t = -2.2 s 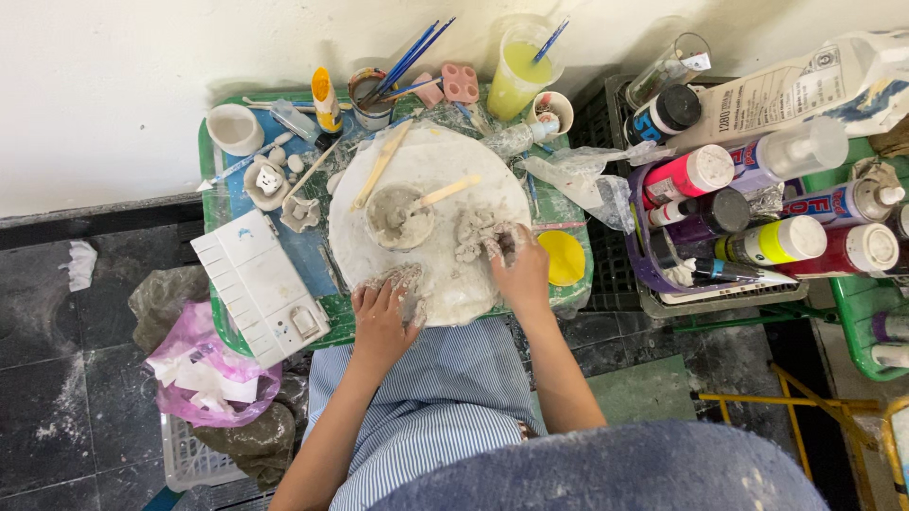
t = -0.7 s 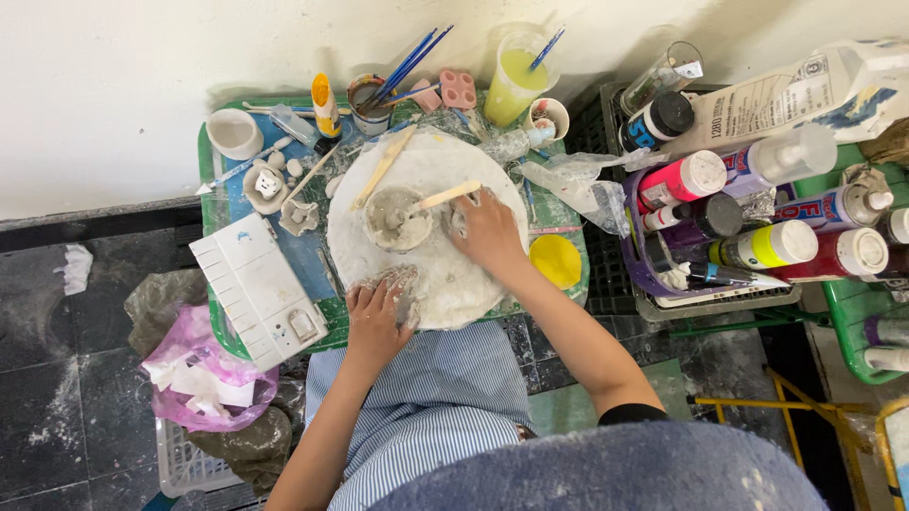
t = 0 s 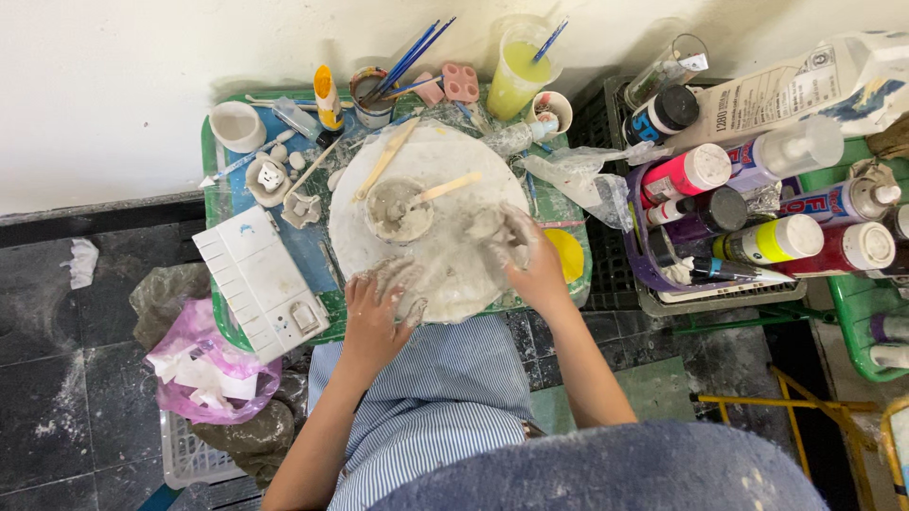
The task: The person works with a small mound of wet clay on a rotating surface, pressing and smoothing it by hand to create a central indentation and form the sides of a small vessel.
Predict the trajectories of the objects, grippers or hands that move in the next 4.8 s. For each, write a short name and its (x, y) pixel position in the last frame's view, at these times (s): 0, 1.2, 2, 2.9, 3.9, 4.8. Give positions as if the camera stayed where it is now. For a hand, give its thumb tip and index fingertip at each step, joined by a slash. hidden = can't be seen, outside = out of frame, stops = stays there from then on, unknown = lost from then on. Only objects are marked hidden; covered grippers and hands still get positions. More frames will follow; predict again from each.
lump of wet grey clay: (487, 226) (479, 251) (480, 250) (457, 238) stops
small cup of clay: (399, 210) (399, 210) (399, 210) (399, 210) (393, 229) (388, 232)
flat wooden stirring stick: (447, 187) (447, 187) (447, 187) (447, 187) (433, 200) (434, 213)
left hand: (417, 310)/(403, 289) (473, 273)/(450, 242) (469, 291)/(460, 258) (394, 274)/(356, 234) (415, 263)/(365, 212) (412, 263)/(367, 228)
right hand: (492, 256)/(500, 208) (515, 236)/(502, 236) (499, 237)/(478, 226) (502, 219)/(502, 225) (449, 221)/(430, 188) (450, 234)/(435, 206)

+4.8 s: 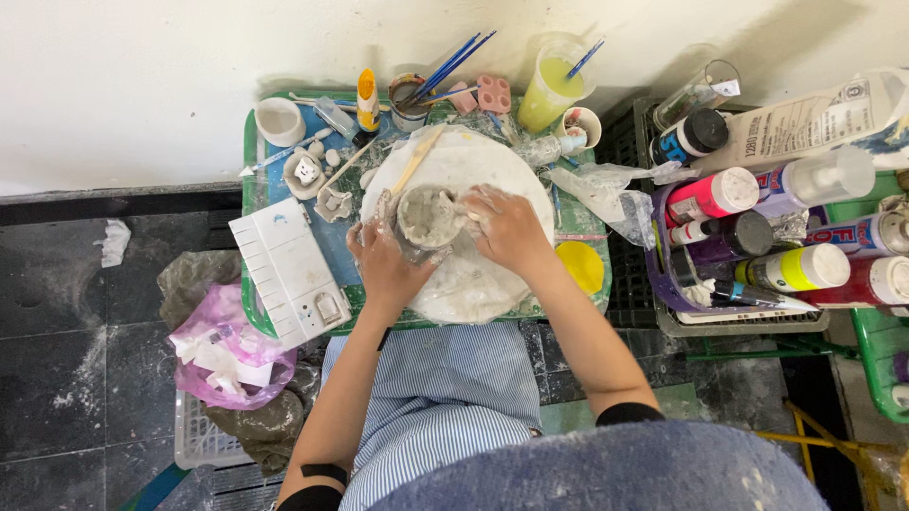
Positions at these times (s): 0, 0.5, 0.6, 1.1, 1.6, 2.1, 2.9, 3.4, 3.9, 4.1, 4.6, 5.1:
flat wooden stirring stick: (463, 210) (469, 191) (469, 190) (470, 201) (453, 199) (451, 222) (449, 255) (456, 263) (487, 221) (490, 217) (516, 200) (580, 204)
right hand: (478, 232)/(466, 203) (488, 154)/(487, 181) (492, 156)/(487, 178) (499, 173)/(486, 189) (461, 214)/(444, 188) (452, 238)/(446, 218) (475, 291)/(452, 283) (481, 298)/(458, 295) (520, 214)/(504, 223) (520, 206)/(505, 216) (558, 185)/(536, 191) (631, 195)/(606, 199)

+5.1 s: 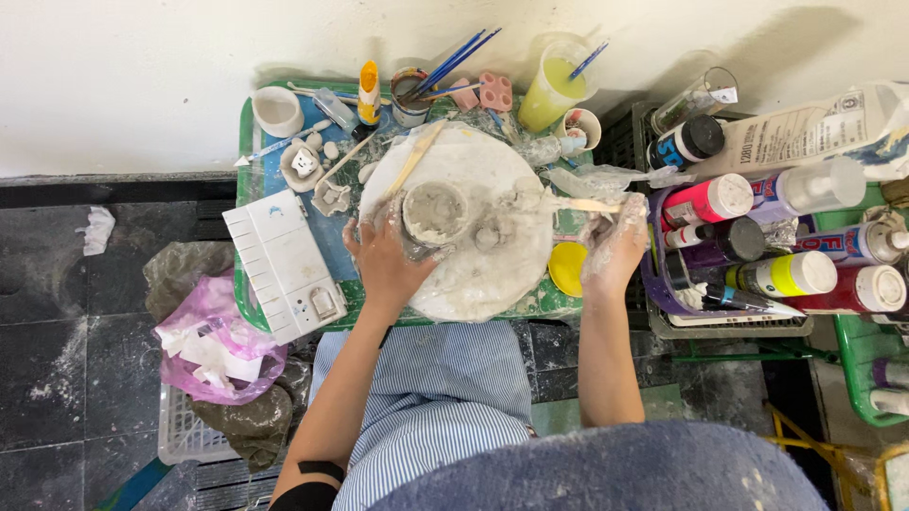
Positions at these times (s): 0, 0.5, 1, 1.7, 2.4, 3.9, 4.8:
lump of wet grey clay: (487, 234) (487, 234) (487, 234) (477, 240) (473, 242) (451, 273) (440, 269)
small cup of clay: (435, 214) (485, 172) (533, 169) stops
flat wooden stirring stick: (585, 206) (579, 218) (577, 235) (533, 257) (509, 276) (526, 163) (538, 167)
left hand: (440, 258)/(395, 204) (447, 225)/(412, 157) (434, 235)/(405, 185) (467, 263)/(466, 229) (473, 264)/(461, 224) (447, 304)/(432, 252) (431, 303)/(419, 257)
right hand: (638, 198)/(612, 202) (620, 215)/(600, 214) (620, 237)/(596, 244) (543, 292)/(541, 279) (512, 296)/(510, 288) (548, 156)/(542, 148) (493, 274)/(496, 241)

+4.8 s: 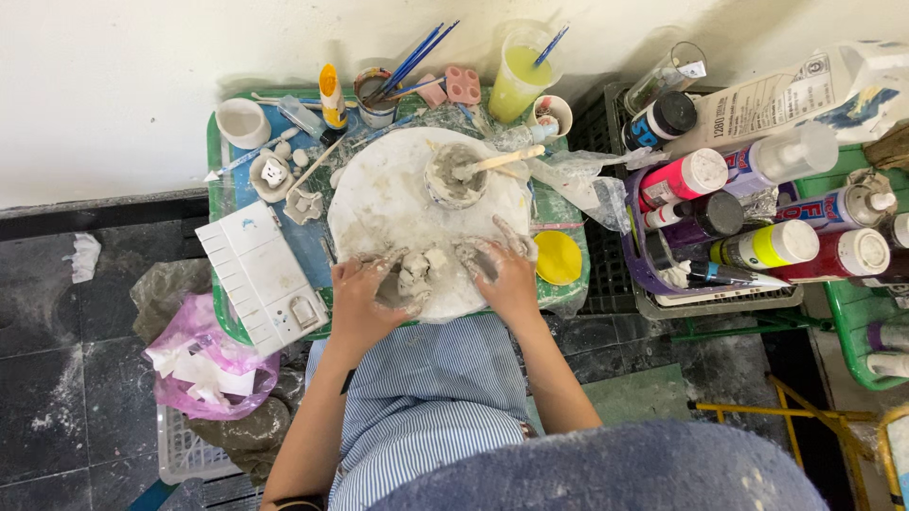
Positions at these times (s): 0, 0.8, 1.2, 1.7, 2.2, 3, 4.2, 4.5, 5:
lump of wet grey clay: (419, 273) (441, 248) (449, 259) (444, 247) (449, 234) (447, 243) (449, 246) (446, 245) (446, 256)
left hand: (412, 308)/(395, 263) (414, 285)/(412, 248) (421, 290)/(420, 252) (430, 272)/(425, 246) (412, 274)/(408, 239) (436, 280)/(419, 232) (438, 273)/(425, 232) (441, 276)/(427, 232) (449, 280)/(432, 238)
right hand: (473, 274)/(473, 240) (461, 269)/(458, 233) (460, 273)/(455, 236) (452, 260)/(459, 222) (471, 263)/(487, 214) (457, 270)/(465, 221) (458, 267)/(455, 226) (454, 275)/(457, 220) (458, 283)/(455, 231)

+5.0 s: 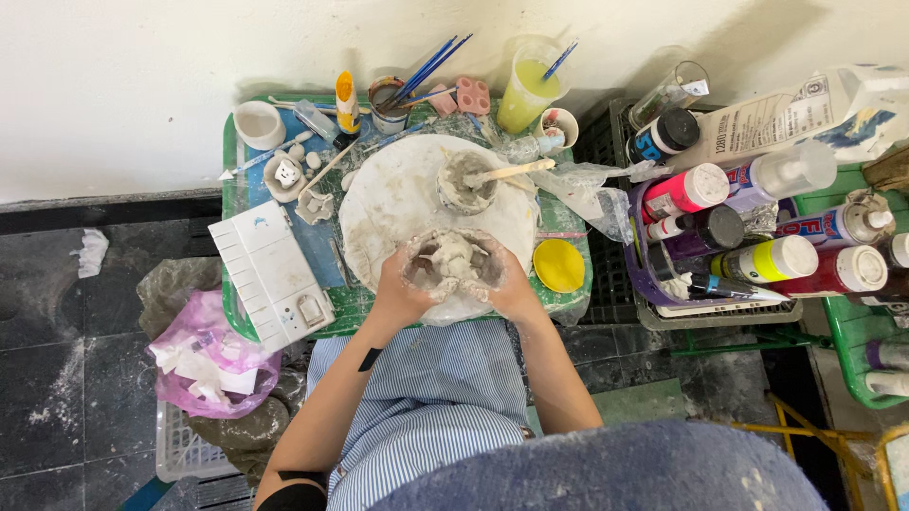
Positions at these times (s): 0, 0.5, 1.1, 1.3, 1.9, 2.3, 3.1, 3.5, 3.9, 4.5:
lump of wet grey clay: (453, 258) (458, 260) (456, 248) (450, 251) (424, 229) (438, 244) (437, 241) (447, 254) (458, 259) (452, 260)
left hand: (456, 283)/(440, 241) (460, 280)/(445, 240) (446, 282)/(439, 239) (456, 283)/(442, 241) (423, 250)/(408, 223) (416, 257)/(398, 218) (430, 268)/(411, 221) (424, 277)/(412, 233) (438, 290)/(432, 248) (450, 278)/(443, 245)
right hand: (465, 285)/(462, 235) (460, 281)/(461, 237) (468, 268)/(462, 231) (460, 269)/(459, 232) (456, 253)/(457, 218) (457, 256)/(460, 220) (458, 244)/(457, 218) (476, 263)/(469, 246) (480, 264)/(475, 236) (467, 270)/(459, 243)

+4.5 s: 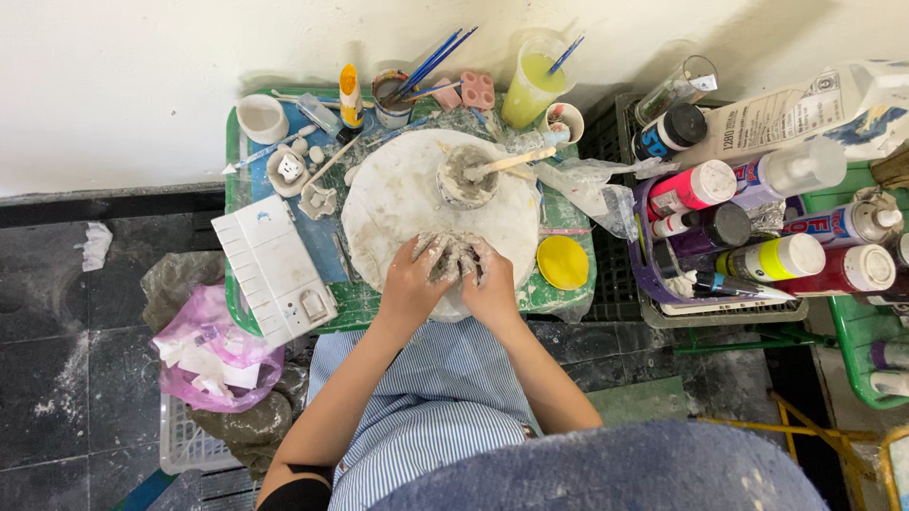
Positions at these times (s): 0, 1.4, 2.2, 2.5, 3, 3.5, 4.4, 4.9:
left hand: (451, 275)/(444, 242) (444, 303)/(435, 257) (428, 274)/(416, 236) (422, 260)/(403, 232) (441, 283)/(442, 251) (440, 281)/(444, 249) (411, 265)/(412, 244) (421, 275)/(416, 238)
right hand: (469, 267)/(461, 239) (459, 281)/(456, 257) (467, 255)/(466, 239) (471, 257)/(468, 236) (479, 270)/(469, 246) (472, 271)/(464, 243) (512, 243)/(502, 226) (490, 262)/(489, 241)

